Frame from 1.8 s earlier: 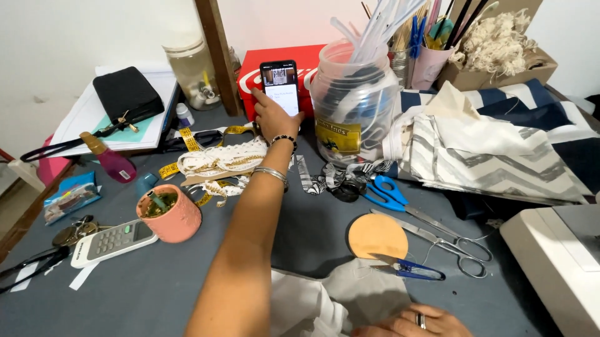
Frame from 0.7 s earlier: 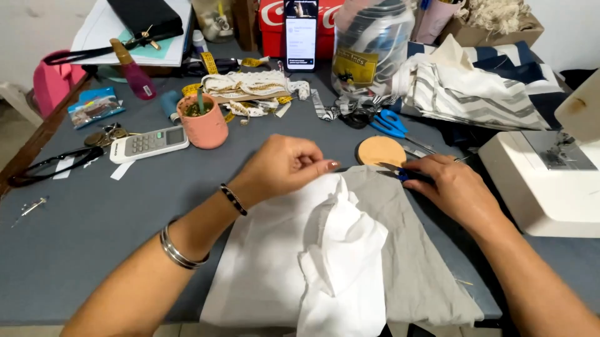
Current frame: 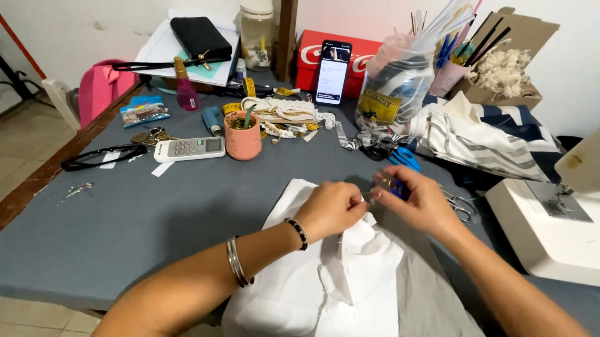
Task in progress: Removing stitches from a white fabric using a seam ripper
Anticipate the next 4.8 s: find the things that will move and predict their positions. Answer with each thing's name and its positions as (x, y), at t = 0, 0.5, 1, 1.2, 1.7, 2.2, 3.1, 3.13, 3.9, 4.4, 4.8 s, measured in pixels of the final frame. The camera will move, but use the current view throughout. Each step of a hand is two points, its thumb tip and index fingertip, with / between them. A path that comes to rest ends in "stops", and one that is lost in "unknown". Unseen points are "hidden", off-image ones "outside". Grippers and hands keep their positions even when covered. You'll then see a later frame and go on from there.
blue thread snips: (397, 187) (389, 204) (391, 194) (391, 198) (383, 214) (381, 215) (374, 213) (374, 213) (373, 212) (398, 210) (396, 205)
left hand: (365, 207)/(356, 210) (352, 204)/(354, 207) (351, 205)/(352, 203) (353, 207)/(354, 205) (353, 211)/(356, 206) (355, 211)/(358, 207) (354, 211)/(360, 208) (354, 211)/(360, 208) (356, 214)/(362, 214) (358, 215)/(362, 215) (347, 221)/(346, 220)
right hand: (376, 193)/(379, 177) (372, 208)/(370, 195) (381, 198)/(376, 207) (381, 199)/(379, 215) (381, 201)/(376, 227) (378, 201)/(375, 231) (371, 201)/(378, 232) (372, 200)/(378, 231) (370, 201)/(380, 230) (368, 208)/(370, 196) (376, 203)/(374, 196)

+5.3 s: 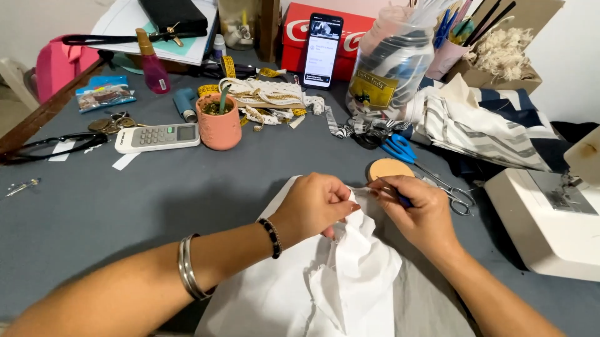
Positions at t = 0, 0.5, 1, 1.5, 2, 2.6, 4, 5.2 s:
blue thread snips: (399, 198) (391, 184) (360, 207) (357, 207) (356, 206) (354, 204) (381, 210) (357, 207)
left hand: (349, 208)/(349, 203) (339, 208)/(342, 203) (335, 208)/(341, 202) (336, 209)/(342, 203) (336, 209)/(343, 203) (344, 212)/(347, 213) (350, 211)/(343, 210) (339, 211)/(342, 206)
right hand: (376, 193)/(374, 187) (378, 190)/(375, 183) (368, 203)/(366, 231) (365, 203)/(366, 233) (362, 201)/(363, 231) (361, 198)/(368, 225) (359, 212)/(357, 200) (363, 201)/(368, 234)

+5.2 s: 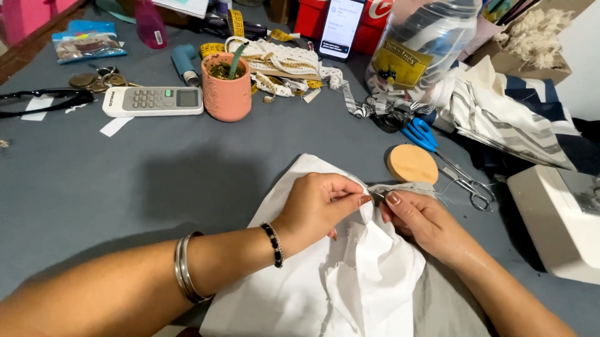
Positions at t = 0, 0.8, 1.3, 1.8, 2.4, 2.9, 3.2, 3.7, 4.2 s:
blue thread snips: (381, 197) (375, 194) (411, 197) (421, 187) (428, 198) (404, 185) (386, 205) (379, 205) (379, 202)
left hand: (361, 200)/(364, 195) (369, 200)/(367, 202) (370, 200)/(369, 202) (366, 212)/(366, 207) (376, 193)/(368, 199) (361, 202)/(356, 202) (362, 200)/(359, 206) stops
right hand: (389, 191)/(391, 228) (383, 191)/(394, 219) (397, 201)/(386, 195) (395, 185)/(395, 180) (402, 195)/(404, 184) (410, 185)/(396, 197) (400, 206)/(395, 227) (391, 203)/(395, 234) (389, 198)/(388, 232)

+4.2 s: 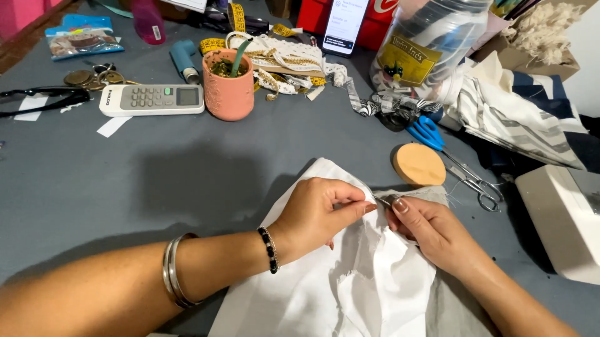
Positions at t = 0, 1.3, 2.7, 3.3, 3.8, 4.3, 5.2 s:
white fabric with grey panel: (358, 262) (364, 266) (371, 265) (375, 273) (370, 269) (373, 270) (364, 263)
blue thread snips: (387, 204) (423, 210) (440, 210) (445, 205) (433, 210) (439, 213) (391, 210)
left hand: (369, 207)/(369, 210) (371, 213)/(371, 214) (365, 194)/(369, 197) (370, 199)/(353, 200) (322, 198)/(342, 179) (404, 217)/(365, 223) (371, 203)/(343, 221)
right hand: (398, 200)/(396, 234) (391, 211)/(393, 189) (414, 204)/(413, 191) (422, 202)/(423, 188) (413, 205)/(413, 193) (410, 211)/(407, 198) (407, 208)/(398, 238)

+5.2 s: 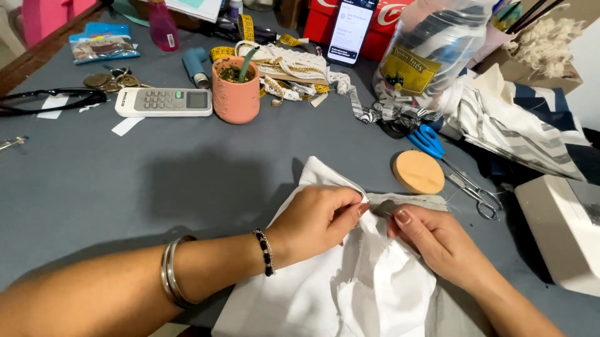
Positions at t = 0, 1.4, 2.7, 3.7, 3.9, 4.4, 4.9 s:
blue thread snips: (386, 214) (382, 209) (435, 208) (387, 210) (383, 208) (381, 205) (378, 208)
left hand: (365, 205)/(338, 223) (365, 214)/(351, 222) (366, 230)/(337, 242) (363, 203)/(344, 218) (362, 205)/(345, 219) (362, 207)/(347, 218) (354, 216)/(355, 221)
right hand: (401, 212)/(393, 242) (392, 208)/(390, 240) (408, 203)/(407, 191) (404, 211)/(386, 235) (395, 207)/(384, 236) (394, 205)/(385, 235) (387, 205)/(395, 238)

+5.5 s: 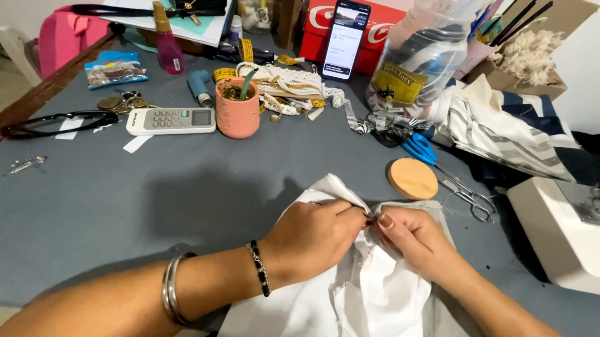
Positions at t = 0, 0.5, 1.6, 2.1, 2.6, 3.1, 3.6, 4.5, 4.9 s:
blue thread snips: (374, 220) (407, 214) (412, 197) (377, 210) (376, 210) (373, 209) (406, 217) (412, 219) (393, 210)
left hand: (353, 224)/(354, 228) (362, 222)/(350, 230) (359, 206)/(349, 215) (356, 208)/(345, 220) (357, 210)/(350, 217) (354, 219)/(349, 225) (357, 216)/(355, 221) (362, 212)/(345, 226) (360, 207)/(338, 223)
right hand: (384, 215)/(397, 242) (380, 217)/(377, 203) (412, 203)/(401, 204) (389, 207)/(383, 240) (387, 206)/(379, 238) (380, 206)/(386, 237) (374, 220)/(375, 197) (390, 214)/(385, 204) (406, 209)/(388, 228)

